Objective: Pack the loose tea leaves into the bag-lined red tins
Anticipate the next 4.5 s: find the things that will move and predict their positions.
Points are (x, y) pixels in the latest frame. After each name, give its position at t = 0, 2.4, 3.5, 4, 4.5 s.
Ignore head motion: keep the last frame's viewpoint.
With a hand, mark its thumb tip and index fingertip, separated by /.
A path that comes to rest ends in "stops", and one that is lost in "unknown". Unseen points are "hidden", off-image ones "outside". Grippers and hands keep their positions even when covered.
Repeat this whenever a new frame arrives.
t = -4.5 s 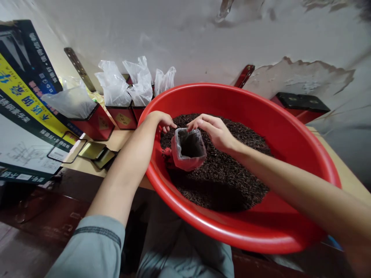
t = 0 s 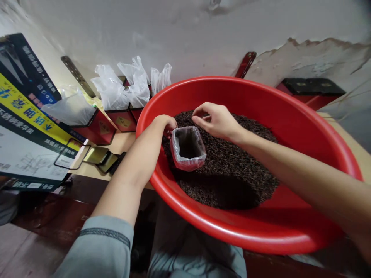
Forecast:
handful of dark tea leaves: hidden (198, 113) (205, 105) (196, 115) hidden
right hand: (191, 119)/(190, 116) (192, 114)/(185, 106) (199, 99)/(198, 99) (187, 111)/(190, 105) (188, 119)/(190, 114)

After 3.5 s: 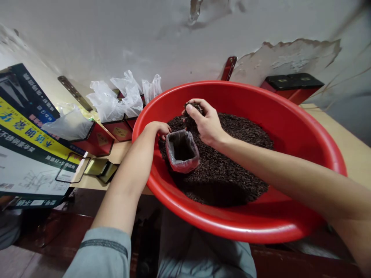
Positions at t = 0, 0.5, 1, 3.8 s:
handful of dark tea leaves: (192, 110) (185, 120) hidden hidden
right hand: (186, 106)/(186, 105) (175, 117)/(179, 112) (178, 124)/(180, 119) (215, 159)/(216, 140)

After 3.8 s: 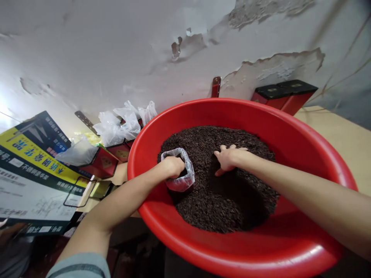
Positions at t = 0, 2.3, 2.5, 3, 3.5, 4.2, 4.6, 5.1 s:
handful of dark tea leaves: hidden (213, 150) (213, 150) (169, 149) (168, 162) (196, 157) (208, 154) (184, 134)
right hand: (214, 176)/(214, 155) (216, 156)/(207, 150) (214, 155)/(206, 148) (169, 157)/(162, 150) (166, 166)/(160, 162) (205, 154)/(213, 146) (203, 157)/(203, 152) (172, 136)/(176, 134)

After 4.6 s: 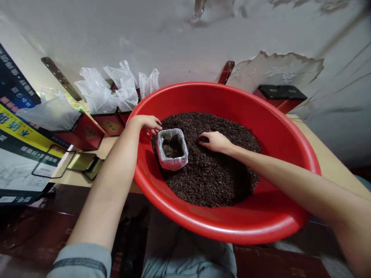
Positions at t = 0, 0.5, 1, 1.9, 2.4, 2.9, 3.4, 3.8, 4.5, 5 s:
handful of dark tea leaves: (203, 140) (193, 114) (173, 124) (192, 140) (199, 145) (201, 141) (205, 130) (209, 124) (173, 129) hidden
left hand: (161, 131)/(162, 127) (161, 131)/(162, 127) (161, 132)/(162, 128) (174, 151)/(175, 149) (168, 157)/(171, 151) (166, 155)/(169, 155) (169, 154)/(172, 154) (175, 147)/(178, 149) (165, 119)/(168, 121) (168, 122)/(170, 123)
right hand: (198, 142)/(199, 137) (182, 112)/(183, 112) (164, 123)/(169, 120) (194, 154)/(197, 144) (197, 148)/(198, 144) (198, 143)/(199, 140) (199, 134)/(199, 130) (201, 127)/(200, 127) (162, 125)/(167, 123) (171, 122)/(173, 126)

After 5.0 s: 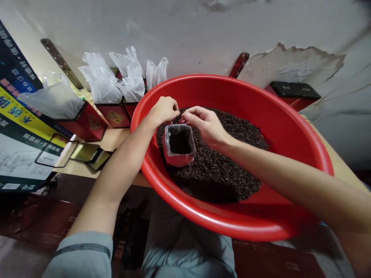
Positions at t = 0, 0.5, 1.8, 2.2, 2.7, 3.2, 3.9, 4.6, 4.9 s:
handful of dark tea leaves: hidden hidden (183, 126) (182, 139) (203, 128) (213, 122) (185, 124) (172, 142) hidden
left hand: (177, 115)/(179, 117) (179, 139)/(180, 138) (170, 106)/(170, 109) (172, 107)/(172, 110) (178, 111)/(179, 113) (177, 111)/(178, 113) (172, 110)/(173, 113) (171, 112)/(173, 115) (180, 114)/(179, 116)
right hand: (184, 114)/(184, 119) (199, 154)/(205, 141) (177, 109)/(179, 116) (172, 121)/(177, 124) (206, 108)/(206, 108) (208, 123)/(213, 118) (177, 128)/(177, 122) (175, 143)/(170, 139) (189, 118)/(196, 122)

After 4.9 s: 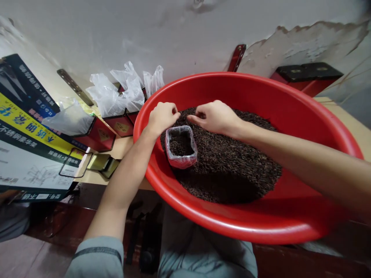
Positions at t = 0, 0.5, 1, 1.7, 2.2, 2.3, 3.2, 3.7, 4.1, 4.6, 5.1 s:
left hand: (179, 118)/(178, 119) (183, 150)/(187, 145) (178, 144)/(185, 144) (181, 143)/(181, 143) (185, 144)/(184, 142) (185, 145)/(184, 143) (176, 147)/(180, 150) (179, 145)/(182, 148) (178, 150)/(181, 151) (175, 151)/(180, 156) (179, 151)/(181, 155)
right hand: (188, 120)/(196, 124) (207, 158)/(209, 140) (216, 153)/(210, 150) (209, 155)/(203, 134) (206, 151)/(203, 133) (206, 151)/(203, 133) (195, 146)/(190, 147) (201, 154)/(200, 153) (207, 151)/(204, 137) (206, 154)/(200, 137) (210, 150)/(205, 141)

